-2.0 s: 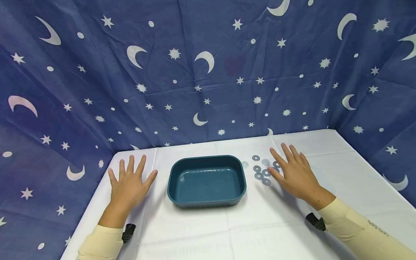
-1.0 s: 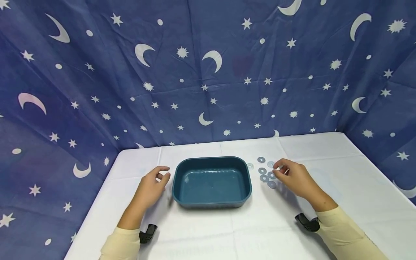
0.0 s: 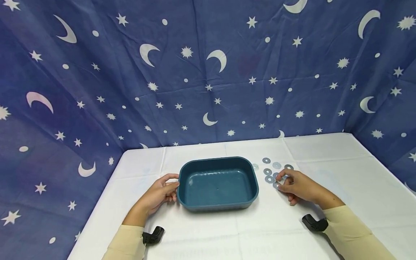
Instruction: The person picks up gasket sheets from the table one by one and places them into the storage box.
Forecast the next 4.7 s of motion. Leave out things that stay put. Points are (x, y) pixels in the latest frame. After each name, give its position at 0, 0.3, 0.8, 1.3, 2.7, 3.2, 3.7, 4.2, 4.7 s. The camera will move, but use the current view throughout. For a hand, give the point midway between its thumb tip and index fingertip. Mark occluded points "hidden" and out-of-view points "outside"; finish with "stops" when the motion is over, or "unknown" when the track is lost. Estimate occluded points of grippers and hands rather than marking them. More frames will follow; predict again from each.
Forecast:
metal washer gasket: (276, 186) (276, 186) (276, 186) (276, 186) (274, 189) (268, 187) (254, 186) (239, 181) (230, 187)
right hand: (276, 185) (275, 186) (276, 187) (277, 188) (274, 188) (268, 187) (253, 186) (239, 182) (229, 185)

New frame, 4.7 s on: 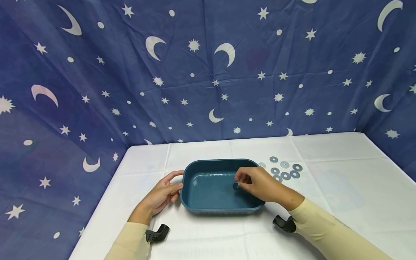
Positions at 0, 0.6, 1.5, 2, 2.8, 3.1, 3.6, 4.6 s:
metal washer gasket: (237, 186) (234, 193) stops
right hand: (236, 184) (232, 190) (233, 190) (231, 189) (230, 186) (233, 182) (250, 166) (273, 165)

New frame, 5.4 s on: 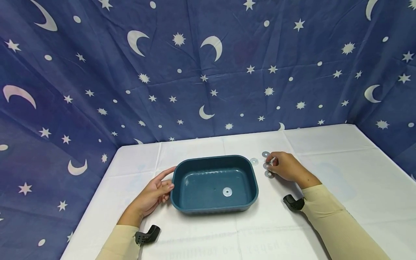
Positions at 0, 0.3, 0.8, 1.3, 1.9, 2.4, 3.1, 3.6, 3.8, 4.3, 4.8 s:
metal washer gasket: (267, 166) (267, 166) (267, 169) (267, 170) (266, 169) (265, 167) (260, 162) (248, 168) (242, 173) (230, 189) (227, 196)
right hand: (267, 165) (267, 166) (266, 170) (266, 170) (265, 169) (264, 164) (260, 160) (248, 166) (242, 173) (230, 187) (226, 192)

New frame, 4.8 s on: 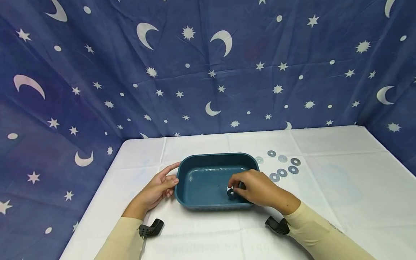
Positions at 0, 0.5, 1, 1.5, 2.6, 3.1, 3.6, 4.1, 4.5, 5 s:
right hand: (231, 190) (232, 193) (231, 193) (230, 190) (275, 162) (279, 167) (280, 172) stops

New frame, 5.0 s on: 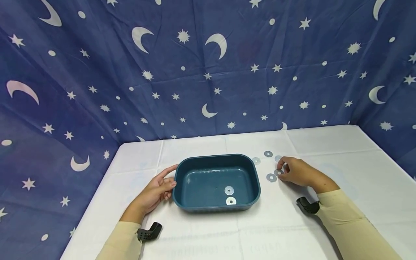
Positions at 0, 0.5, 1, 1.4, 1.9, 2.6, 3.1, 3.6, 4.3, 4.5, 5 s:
metal washer gasket: (278, 172) (279, 172) (277, 172) (276, 172) (273, 170) (260, 169) (244, 173) (226, 181) (220, 191) stops
right hand: (277, 174) (277, 173) (276, 172) (276, 169) (273, 168) (260, 167) (244, 171) (225, 179) (218, 188) stops

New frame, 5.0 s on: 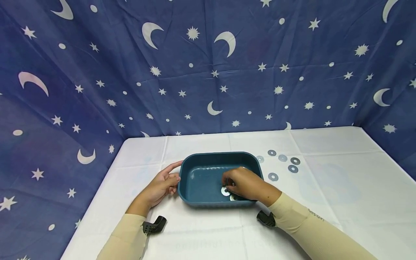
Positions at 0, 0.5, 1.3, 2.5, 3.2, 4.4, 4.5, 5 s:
right hand: (223, 187) (223, 180) (255, 163) (272, 169) (272, 177) (274, 174) (274, 173) (274, 167)

